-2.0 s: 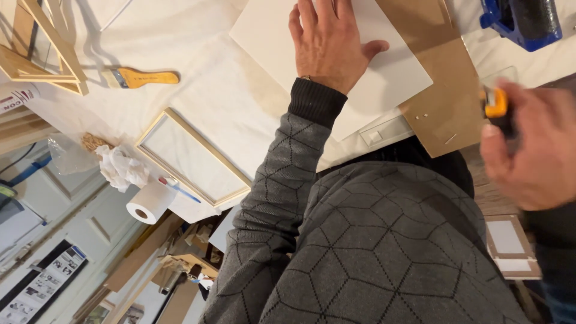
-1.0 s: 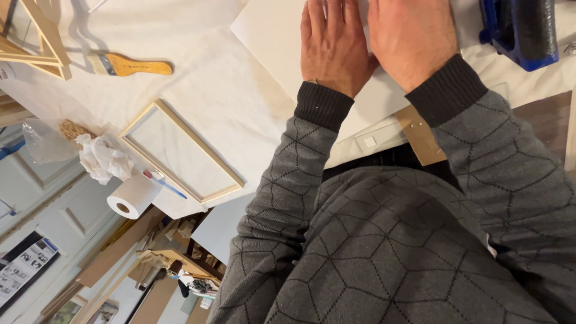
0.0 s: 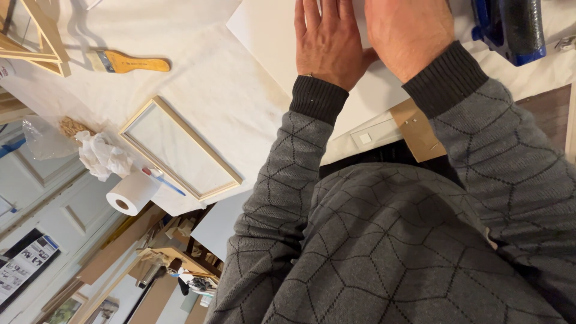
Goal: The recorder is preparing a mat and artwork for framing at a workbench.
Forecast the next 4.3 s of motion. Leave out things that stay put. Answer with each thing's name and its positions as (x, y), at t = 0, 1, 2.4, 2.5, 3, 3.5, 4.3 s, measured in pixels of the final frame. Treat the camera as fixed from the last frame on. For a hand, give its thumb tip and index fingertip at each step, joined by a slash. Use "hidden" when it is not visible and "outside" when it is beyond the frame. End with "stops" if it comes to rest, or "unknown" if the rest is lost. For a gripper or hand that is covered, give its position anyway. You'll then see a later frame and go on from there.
orange and black utility knife: hidden (398, 30) (438, 100) (441, 103) (446, 118) (450, 125) (516, 117)
left hand: (383, 44)/outside (385, 50)/(343, 1) (387, 53)/outside (388, 54)/outside (383, 53)/(341, 5) (381, 53)/(342, 15) (382, 52)/(342, 8)
right hand: (377, 4)/(384, 13) (412, 58)/(404, 27) (451, 123)/(442, 92) (453, 126)/(444, 97) (459, 140)/(452, 112) (460, 146)/(453, 118) (520, 132)/(516, 115)

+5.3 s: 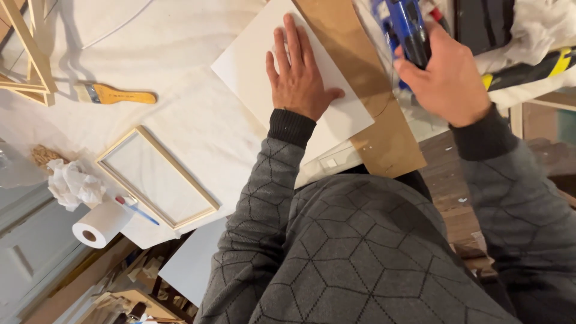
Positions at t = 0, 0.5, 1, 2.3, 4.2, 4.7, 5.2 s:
orange and black utility knife: (458, 121) (466, 110) stops
long brown cardboard strip: (362, 76) (362, 76) (362, 76) (362, 76) (373, 111) (361, 129) (361, 129)

